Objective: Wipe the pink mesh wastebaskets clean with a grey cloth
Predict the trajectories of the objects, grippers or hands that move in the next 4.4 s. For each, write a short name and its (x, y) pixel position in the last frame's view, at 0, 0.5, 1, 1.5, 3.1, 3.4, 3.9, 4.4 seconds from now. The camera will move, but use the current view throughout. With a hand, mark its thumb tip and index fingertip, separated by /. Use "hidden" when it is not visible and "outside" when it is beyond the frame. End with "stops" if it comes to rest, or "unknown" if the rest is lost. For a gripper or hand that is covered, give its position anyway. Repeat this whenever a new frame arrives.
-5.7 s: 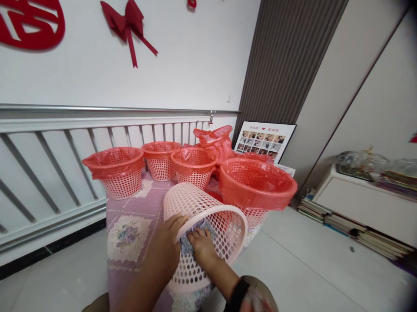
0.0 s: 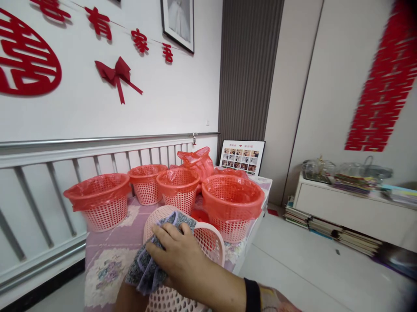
pink mesh wastebasket: (182, 262) (176, 259) (173, 262) (165, 269) (154, 271) (153, 267) (152, 271) (158, 274)
grey cloth: (156, 255) (188, 236) (206, 233) (154, 247) (160, 239) (188, 237) (195, 241) (143, 251)
left hand: (155, 256)/(154, 245) (142, 272)/(148, 250) (138, 280)/(140, 258) (138, 268)/(144, 245) (130, 268)/(139, 248) (122, 275)/(130, 252) (116, 282)/(119, 257) (142, 254)/(148, 238)
right hand: (158, 279)/(147, 246) (192, 241)/(187, 222) (207, 238)/(206, 227) (158, 243)/(152, 237) (164, 240)/(158, 230) (190, 242)/(189, 227) (196, 250)/(198, 234) (150, 244)/(148, 241)

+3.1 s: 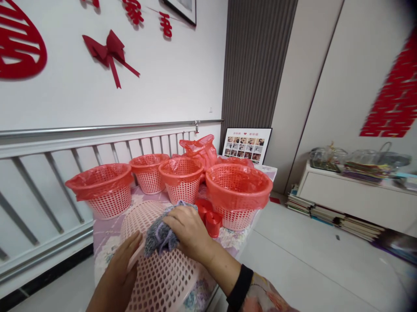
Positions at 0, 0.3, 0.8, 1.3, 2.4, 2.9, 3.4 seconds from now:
grey cloth: (164, 231) (194, 227) (201, 231) (147, 243) (201, 230) (152, 241) (198, 239)
left hand: (135, 258)/(144, 238) (128, 264)/(135, 241) (123, 271)/(124, 247) (146, 245)/(152, 229) (120, 270)/(119, 249) (141, 249)/(149, 230) (126, 264)/(131, 241)
right hand: (168, 231)/(162, 221) (196, 232)/(194, 218) (201, 239)/(203, 223) (155, 236)/(152, 233) (202, 237)/(202, 220) (162, 235)/(152, 228) (200, 245)/(199, 228)

